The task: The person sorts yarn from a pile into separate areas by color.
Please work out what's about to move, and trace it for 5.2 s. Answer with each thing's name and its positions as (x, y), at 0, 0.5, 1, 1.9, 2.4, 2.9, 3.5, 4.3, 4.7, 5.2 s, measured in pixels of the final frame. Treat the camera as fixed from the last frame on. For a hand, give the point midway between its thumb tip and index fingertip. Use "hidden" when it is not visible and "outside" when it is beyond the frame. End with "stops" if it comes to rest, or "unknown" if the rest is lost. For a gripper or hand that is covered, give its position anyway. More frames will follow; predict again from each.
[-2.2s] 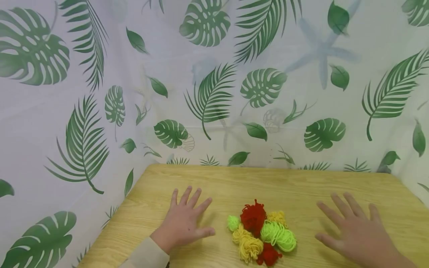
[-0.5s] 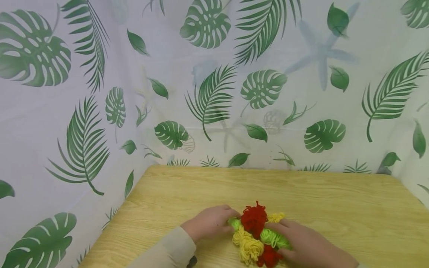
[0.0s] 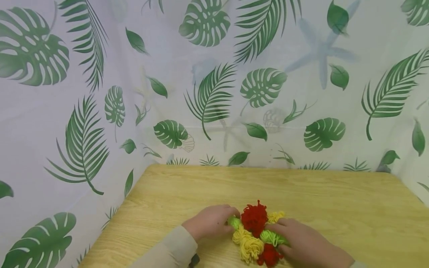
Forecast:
small neon green yarn ball: (235, 223) (216, 206) (197, 193) (189, 193) stops
large neon green yarn bundle: (273, 238) (273, 238) (272, 238) (272, 237) (278, 222) (243, 193) (205, 169) (198, 185) (199, 185) (203, 188)
left hand: (242, 217) (224, 199) (206, 187) (200, 186) (199, 184) (197, 184) (195, 185) (194, 190) (194, 188) (200, 188)
right hand: (272, 232) (273, 233) (274, 233) (273, 230) (279, 213) (246, 188) (213, 166) (208, 180) (206, 177) (222, 172)

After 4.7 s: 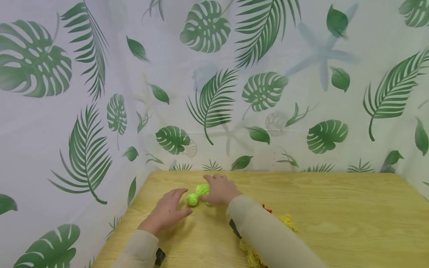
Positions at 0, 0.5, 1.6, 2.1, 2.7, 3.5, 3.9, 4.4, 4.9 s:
small yellow yarn bundle: (288, 222) (288, 222) (288, 222) (284, 225) (287, 231) (289, 219) (274, 195) (263, 185) (261, 184)
left hand: (198, 193) (204, 194) (241, 221) (258, 241) (256, 247) (252, 244) stops
right hand: (209, 182) (225, 176) (275, 202) (281, 221) (286, 225) (285, 215) (275, 192) (265, 182) (264, 181)

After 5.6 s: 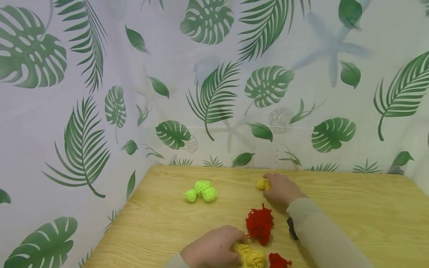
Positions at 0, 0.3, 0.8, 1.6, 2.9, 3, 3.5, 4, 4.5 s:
large yellow yarn bundle: (250, 256) (251, 256) (251, 208) (264, 193) (260, 190) stops
left hand: (249, 243) (248, 244) (250, 200) (261, 187) (257, 184) (259, 186) (267, 208) (272, 222) (270, 222)
right hand: (268, 180) (270, 181) (277, 183) (283, 187) (283, 188) (282, 189) (283, 215) (278, 249) (276, 257)

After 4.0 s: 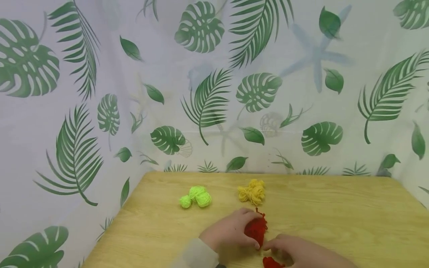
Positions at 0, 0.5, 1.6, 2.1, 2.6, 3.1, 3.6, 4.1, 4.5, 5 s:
small red yarn bundle: (272, 263) (274, 262) (294, 238) (310, 222) (327, 216) (344, 216) (342, 221) stops
large red yarn bundle: (255, 229) (255, 230) (254, 229) (254, 229) (255, 229) (255, 229) (255, 229) (266, 231) (288, 223) (316, 218)
left hand: (264, 224) (262, 224) (261, 223) (261, 223) (261, 223) (260, 223) (262, 223) (269, 222) (291, 216) (317, 211)
right hand: (269, 250) (267, 257) (288, 234) (303, 217) (318, 209) (334, 208) (334, 212) (342, 208) (346, 210) (345, 212)

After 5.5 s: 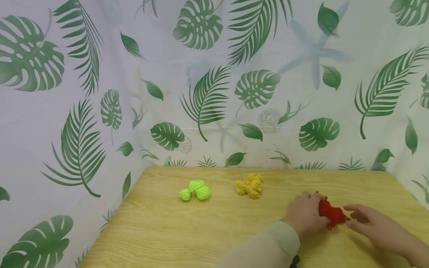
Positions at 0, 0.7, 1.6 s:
large red yarn bundle: (326, 211) (325, 216) (318, 215)
left hand: (324, 204) (325, 210) (287, 203)
right hand: (340, 207) (339, 202) (314, 195)

